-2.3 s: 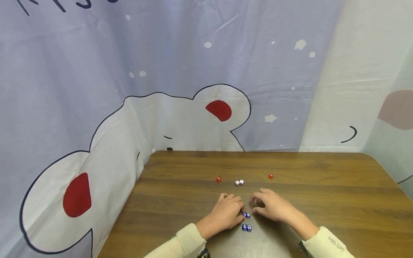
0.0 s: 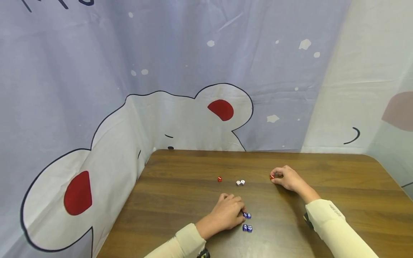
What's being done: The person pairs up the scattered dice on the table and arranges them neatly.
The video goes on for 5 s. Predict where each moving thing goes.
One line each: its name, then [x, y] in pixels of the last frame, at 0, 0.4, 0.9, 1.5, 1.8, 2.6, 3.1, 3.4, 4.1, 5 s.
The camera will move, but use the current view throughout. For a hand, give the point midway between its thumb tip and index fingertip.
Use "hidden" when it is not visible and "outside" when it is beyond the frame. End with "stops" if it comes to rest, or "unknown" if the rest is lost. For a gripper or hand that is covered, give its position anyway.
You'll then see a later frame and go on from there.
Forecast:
red die: [272, 177] [271, 180] [266, 185] [259, 192] [256, 195] [251, 201] [248, 204] stops
left hand: [242, 214] [242, 214] [241, 214] [241, 215] [242, 215] [242, 215] [240, 215] [234, 201] [218, 178] [219, 180]
right hand: [268, 179] [267, 181] [262, 186] [256, 193] [253, 196] [249, 201] [245, 204] stops

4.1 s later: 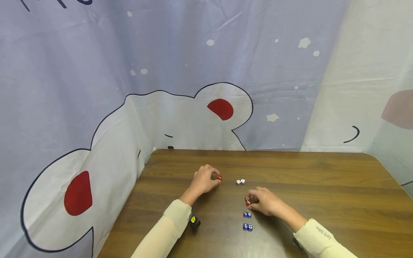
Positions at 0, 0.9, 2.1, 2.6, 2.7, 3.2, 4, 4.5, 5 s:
red die: [219, 178] [220, 178] [234, 195] [240, 200] [241, 201] [244, 203] stops
left hand: [218, 177] [219, 179] [232, 196] [237, 200] [238, 201] [241, 203] [242, 202] [240, 200] [232, 186]
right hand: [245, 204] [245, 203] [245, 203] [245, 204] [245, 203] [245, 203] [244, 182] [241, 182] [241, 182]

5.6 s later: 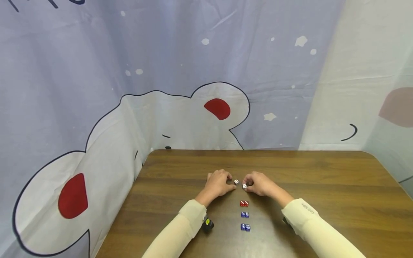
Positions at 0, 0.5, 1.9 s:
white die: [245, 186] [247, 193] [246, 195]
white die: [236, 182] [236, 182] [240, 193]
left hand: [231, 182] [233, 182] [237, 192]
right hand: [242, 187] [244, 193] [243, 196]

